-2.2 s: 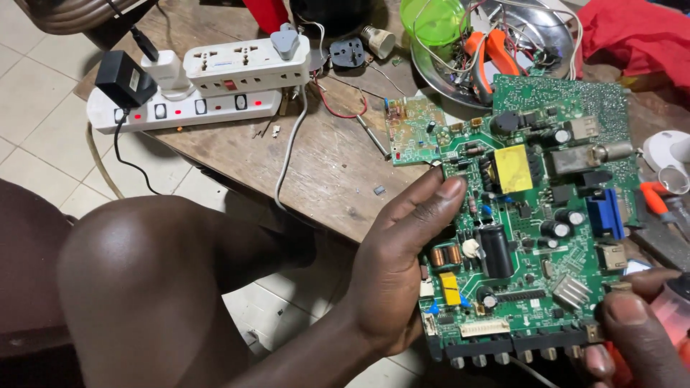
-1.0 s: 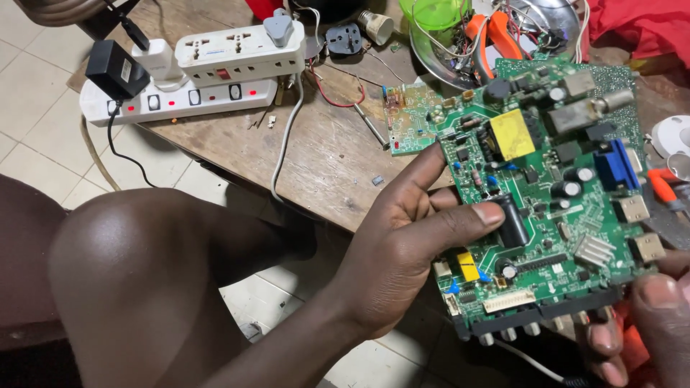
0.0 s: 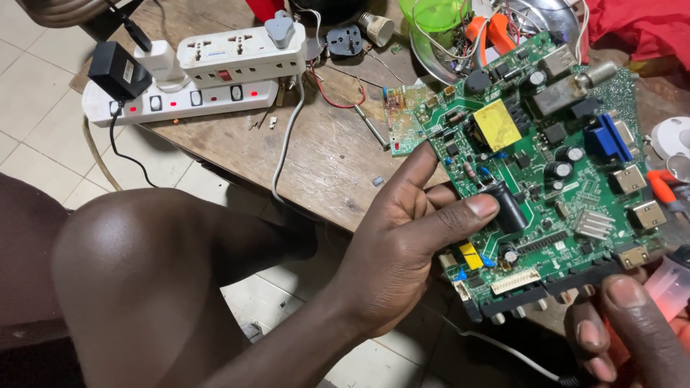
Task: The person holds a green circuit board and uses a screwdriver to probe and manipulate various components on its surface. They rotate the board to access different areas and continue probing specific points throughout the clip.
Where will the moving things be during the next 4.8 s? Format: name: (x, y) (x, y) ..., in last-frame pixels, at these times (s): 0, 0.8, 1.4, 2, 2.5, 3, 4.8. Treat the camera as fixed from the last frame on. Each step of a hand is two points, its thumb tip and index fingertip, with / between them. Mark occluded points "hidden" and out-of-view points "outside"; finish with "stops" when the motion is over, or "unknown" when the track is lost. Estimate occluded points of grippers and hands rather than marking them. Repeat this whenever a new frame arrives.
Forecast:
green circuit board with yellow transformer: (541, 185) (545, 186) (541, 196) (535, 211) (538, 190) (544, 176) (569, 212)
orange-handled soldering iron: (666, 293) (670, 293) (672, 297) (671, 286) (661, 283) (686, 289) hidden
left hand: (486, 204)/(440, 131) (516, 245)/(431, 149) (516, 234)/(435, 156) (518, 236)/(489, 184) (521, 243)/(425, 158) (537, 267)/(528, 209) (460, 192)/(446, 153)
right hand: (607, 274)/(606, 323) (622, 281)/(632, 275) (629, 278)/(631, 254) (621, 267)/(599, 326) (608, 260)/(664, 179) (650, 255)/(616, 282) unknown

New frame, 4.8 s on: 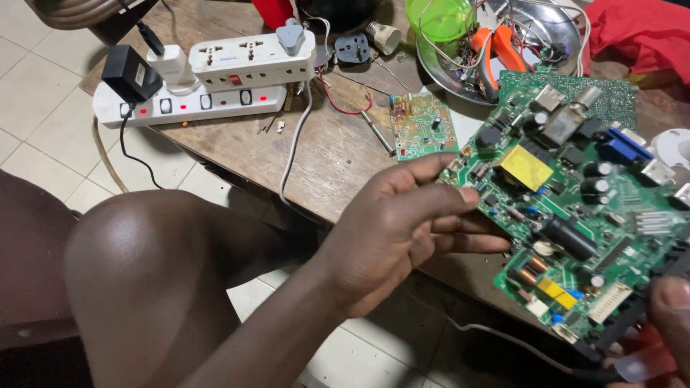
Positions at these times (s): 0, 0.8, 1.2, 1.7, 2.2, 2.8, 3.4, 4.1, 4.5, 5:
green circuit board with yellow transformer: (577, 216) (561, 257) (575, 183) (586, 168) (582, 159) (569, 157) (514, 161) (556, 147) (548, 156) (549, 158)
orange-handled soldering iron: hidden hidden hidden (681, 338) (688, 351) outside (686, 346) (666, 328) (671, 328) (666, 321)
left hand: (471, 195)/(453, 157) (480, 180)/(504, 195) (454, 151)/(465, 165) (487, 224)/(487, 177) (488, 236)/(498, 171) (538, 252)/(526, 172) (516, 216)/(495, 163) (534, 232)/(496, 147) (541, 239)/(516, 166) (540, 240)/(519, 176)

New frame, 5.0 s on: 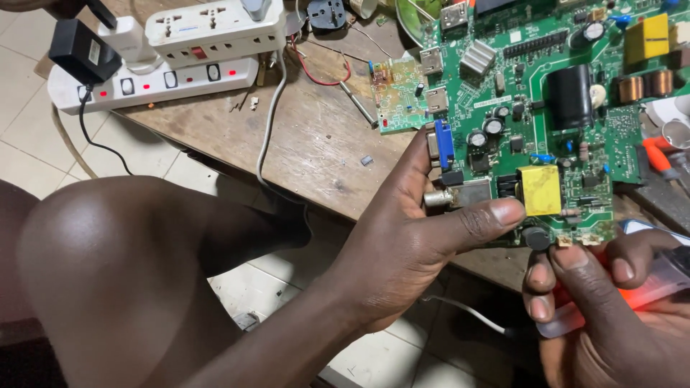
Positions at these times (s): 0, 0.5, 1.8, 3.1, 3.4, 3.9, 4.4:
green circuit board with yellow transformer: (528, 119) (522, 111) (548, 114) (557, 133) (541, 110) (498, 91) (512, 105)
orange-handled soldering iron: (652, 286) (653, 285) (642, 276) (652, 278) (664, 274) (664, 280) (663, 282)
left hand: (513, 206)/(495, 140) (489, 191)/(429, 113) (507, 212)/(490, 123) (522, 237)/(523, 154) (507, 214)/(497, 137) (463, 177)/(395, 107) (488, 196)/(476, 125)
right hand: (567, 240)/(615, 273) (570, 232)/(622, 271) (556, 221)/(571, 274) (572, 221)/(562, 261) (595, 220)/(614, 275) (581, 228)/(584, 256) (578, 230)/(613, 264)

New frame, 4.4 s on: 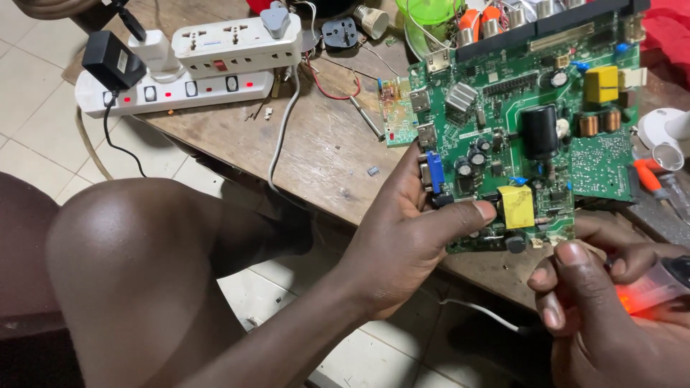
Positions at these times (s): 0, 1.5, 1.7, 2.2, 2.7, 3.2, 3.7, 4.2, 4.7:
green circuit board with yellow transformer: (512, 124) (537, 181) (531, 181) (500, 169) (415, 131) (418, 117) (415, 119) (422, 125) (432, 130)
orange-handled soldering iron: (650, 291) (644, 294) (653, 296) (680, 295) (570, 279) (546, 276) (545, 279) (540, 286) (544, 288)
left hand: (489, 205)/(478, 141) (482, 208)/(496, 174) (485, 208)/(496, 172) (489, 204)/(410, 134) (425, 130)/(388, 97) (429, 136)/(397, 81) (429, 142)/(411, 91) (430, 156)/(412, 107) (439, 161)/(411, 123)
right hand: (572, 242)/(605, 274) (550, 250)/(593, 284) (571, 249)/(590, 289) (614, 243)/(594, 275) (555, 276)/(537, 245) (523, 275)/(519, 246) (523, 279)/(519, 249) (520, 288)/(509, 258) (520, 291)/(509, 273)

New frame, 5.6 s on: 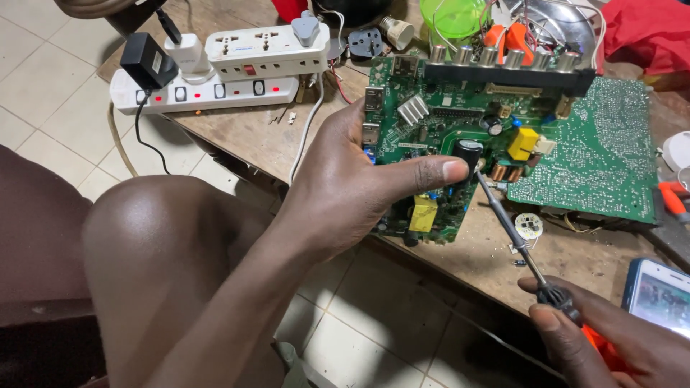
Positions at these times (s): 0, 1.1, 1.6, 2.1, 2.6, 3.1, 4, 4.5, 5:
green circuit board with yellow transformer: (453, 135) (454, 140) (451, 142) (456, 139) (461, 170) (510, 218) (545, 228) (537, 229) (496, 233)
orange-handled soldering iron: (558, 302) (547, 312) (546, 310) (558, 310) (586, 298) (633, 301) (657, 312) (662, 321) (619, 315)
left hand: (465, 165)/(435, 116) (464, 175)/(447, 128) (461, 175)/(438, 134) (462, 163)/(430, 108) (459, 160)/(444, 138) (451, 169)/(464, 159) (463, 167)/(459, 187) (495, 178)/(505, 180) (477, 165)/(469, 160)
right hand: (534, 303)/(526, 275) (526, 312)/(515, 287) (525, 310)/(512, 290) (535, 314)/(513, 300) (559, 305)/(537, 295) (561, 281)/(585, 307) (562, 289)/(608, 305) (554, 286)/(608, 314) (520, 289)/(563, 313)

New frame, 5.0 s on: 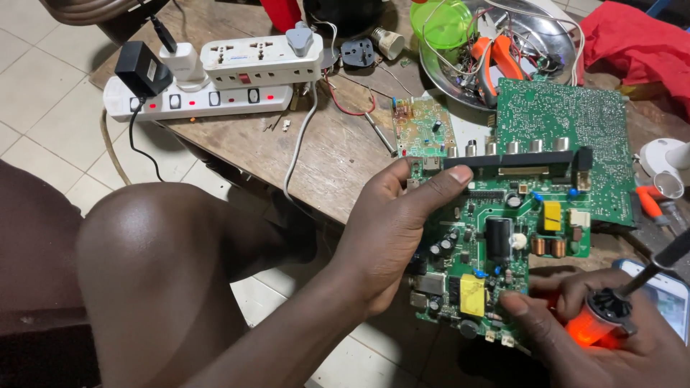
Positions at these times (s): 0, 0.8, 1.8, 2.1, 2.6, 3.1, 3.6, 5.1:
green circuit board with yellow transformer: (485, 237) (488, 274) (499, 276) (490, 283) (491, 313) (499, 316) (523, 285) (487, 164)
orange-handled soldering iron: (602, 315) (682, 319) (675, 307) (671, 309) (689, 328) (684, 315) (689, 312) (543, 277)
left hand: (466, 172)/(459, 167) (492, 206)/(457, 183) (519, 219)/(470, 170) (546, 240)/(443, 150) (555, 239)/(570, 265) (493, 192)/(485, 173) (497, 259)/(516, 218) (452, 190)/(482, 131)
right hand: (509, 291)/(550, 313) (603, 274)/(650, 307) (594, 285)/(639, 299) (576, 289)/(622, 310) (585, 280)/(630, 322) (591, 266)/(622, 312) (615, 260)/(607, 331) (529, 280)/(523, 259)

